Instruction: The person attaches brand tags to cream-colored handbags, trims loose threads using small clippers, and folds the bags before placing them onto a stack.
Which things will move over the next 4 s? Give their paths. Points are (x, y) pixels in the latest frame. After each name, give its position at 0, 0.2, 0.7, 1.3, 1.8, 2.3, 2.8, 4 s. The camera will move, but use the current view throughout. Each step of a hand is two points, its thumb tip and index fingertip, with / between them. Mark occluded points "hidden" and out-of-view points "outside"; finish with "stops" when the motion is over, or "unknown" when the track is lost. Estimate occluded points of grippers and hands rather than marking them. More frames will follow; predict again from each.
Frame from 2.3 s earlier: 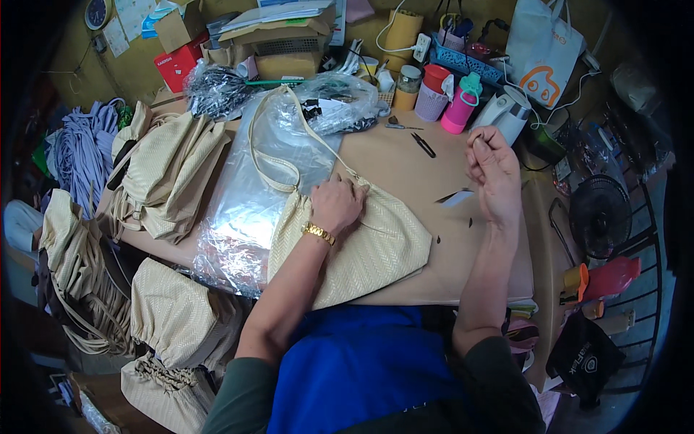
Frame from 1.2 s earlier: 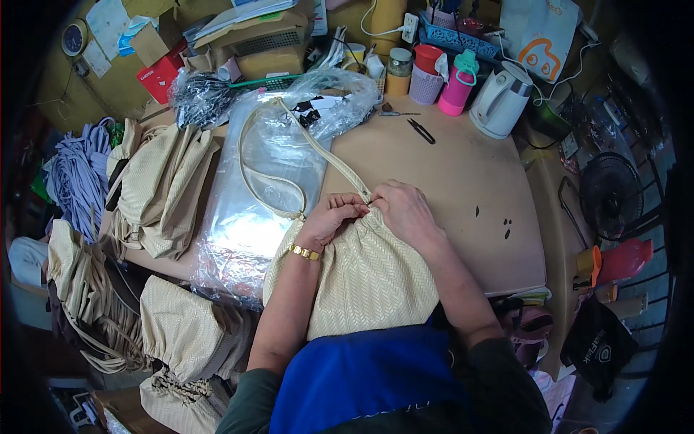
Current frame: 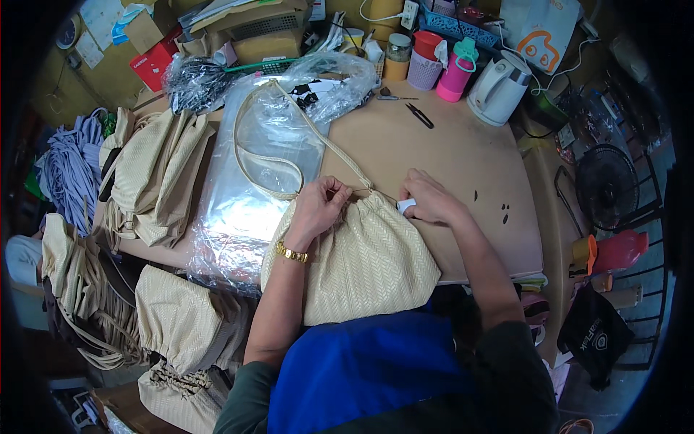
cream woven handbag with strap: (358, 260) (359, 261) (355, 265) (347, 271) stops
black and white brand tag with string: (407, 205) (424, 190) (352, 233) (358, 236) (352, 228) (347, 219) stops
left hand: (348, 189)/(341, 194) (345, 187)/(339, 190) (345, 184)/(339, 191) (362, 233)/(364, 222) (364, 231)/(362, 223) (335, 202)/(338, 197) stops
right hand: (409, 206)/(411, 196) (419, 198)/(427, 189) (356, 194)/(350, 185) (361, 195)/(357, 192) (362, 191)/(361, 189) (357, 203)/(356, 202) stops

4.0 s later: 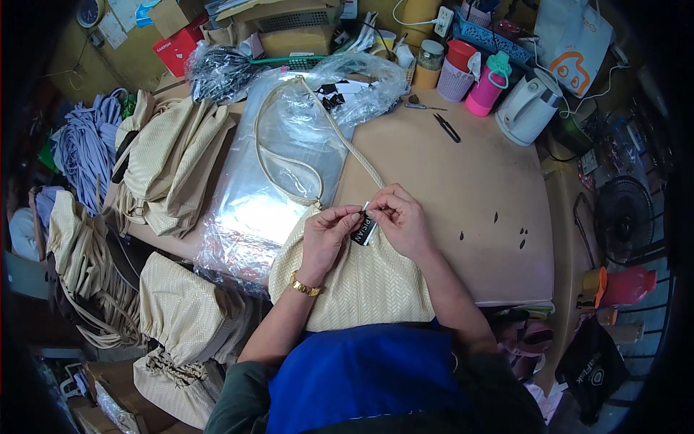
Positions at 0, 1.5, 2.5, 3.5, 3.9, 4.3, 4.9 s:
cream woven handbag with strap: (360, 277) (356, 267) (373, 210) (298, 163) (301, 169) (296, 163) (302, 148)
black and white brand tag with string: (364, 229) (381, 223) hidden (389, 191) (389, 191) (389, 191) hidden
left hand: (354, 215)/(357, 207) (271, 140)/(261, 138) (219, 134)/(212, 119) (342, 244)/(353, 220) (362, 253)/(377, 236) (345, 215)/(339, 192) (333, 166)/(321, 167)
right hand: (373, 213)/(371, 210) (336, 142)/(338, 147) unknown

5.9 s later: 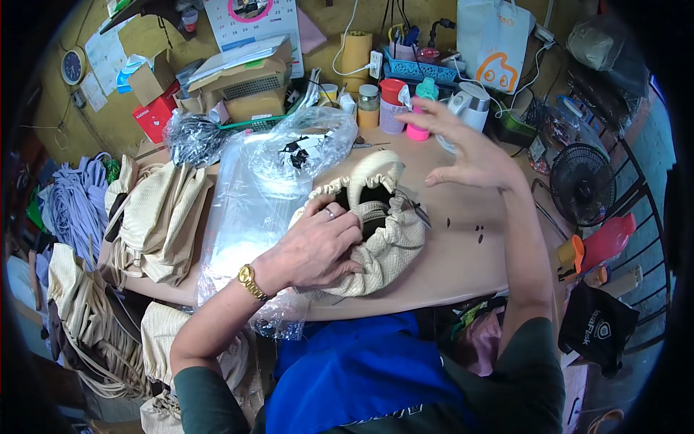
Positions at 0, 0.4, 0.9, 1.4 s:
cream woven handbag with strap: (363, 239) (365, 250) (354, 242) (364, 258)
black and white brand tag with string: (421, 215) (424, 224) (402, 262) (378, 299)
left hand: (360, 270)/(355, 241) (366, 278)/(365, 263) (323, 253)/(330, 218) (354, 248)/(343, 231)
right hand: (419, 164)/(400, 134) (369, 240)/(368, 240) (408, 266)/(400, 229) (381, 275)/(377, 264)

